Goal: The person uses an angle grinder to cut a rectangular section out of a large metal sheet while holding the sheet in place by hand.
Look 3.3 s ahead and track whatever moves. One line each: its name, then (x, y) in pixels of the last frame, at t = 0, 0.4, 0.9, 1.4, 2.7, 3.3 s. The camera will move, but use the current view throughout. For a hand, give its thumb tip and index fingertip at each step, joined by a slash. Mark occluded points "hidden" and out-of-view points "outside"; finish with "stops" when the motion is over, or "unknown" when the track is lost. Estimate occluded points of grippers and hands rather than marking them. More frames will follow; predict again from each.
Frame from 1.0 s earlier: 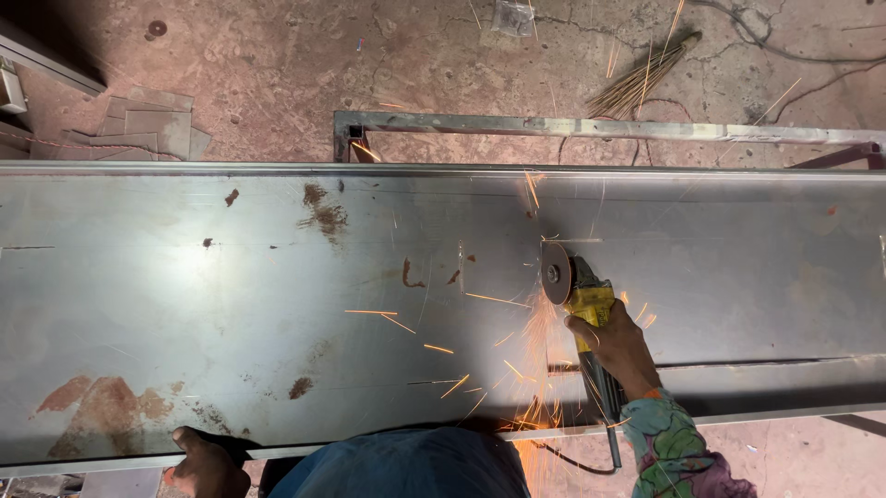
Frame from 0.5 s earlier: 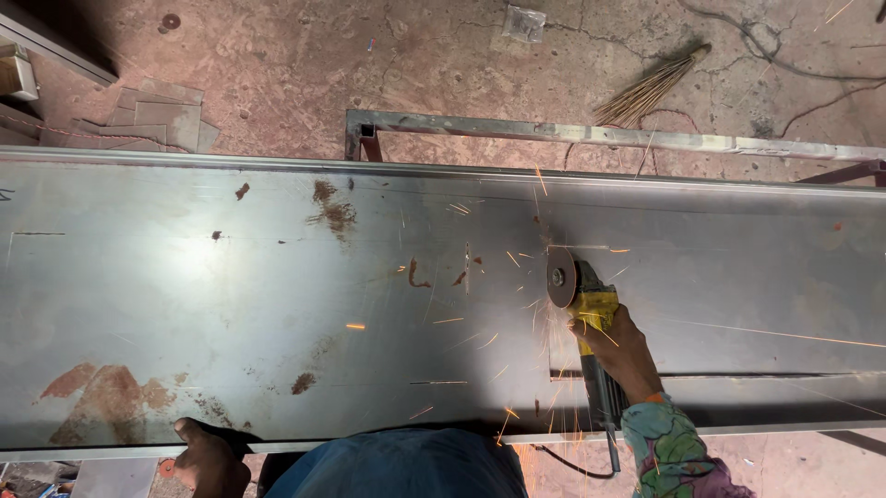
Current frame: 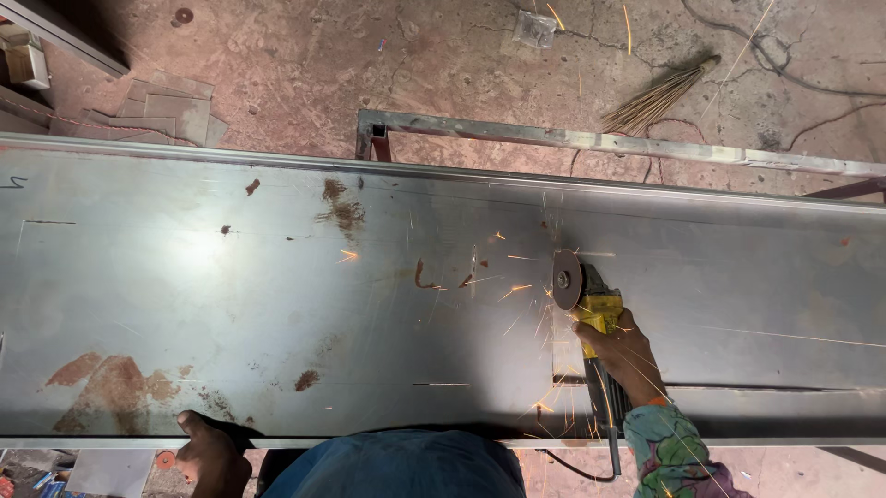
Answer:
yellow and black angle grinder: (598, 317) (596, 315) (596, 308) (594, 312) (726, 471) outside
left hand: (232, 460)/(209, 418) (228, 428)/(198, 443) (238, 443)/(194, 425) (235, 463)/(190, 414) (500, 384)/(499, 366) (603, 357)/(597, 346)
right hand: (579, 329)/(603, 319) (576, 326)/(604, 321) (576, 319)/(606, 315) (572, 321)/(602, 318) (729, 467)/(722, 452) outside

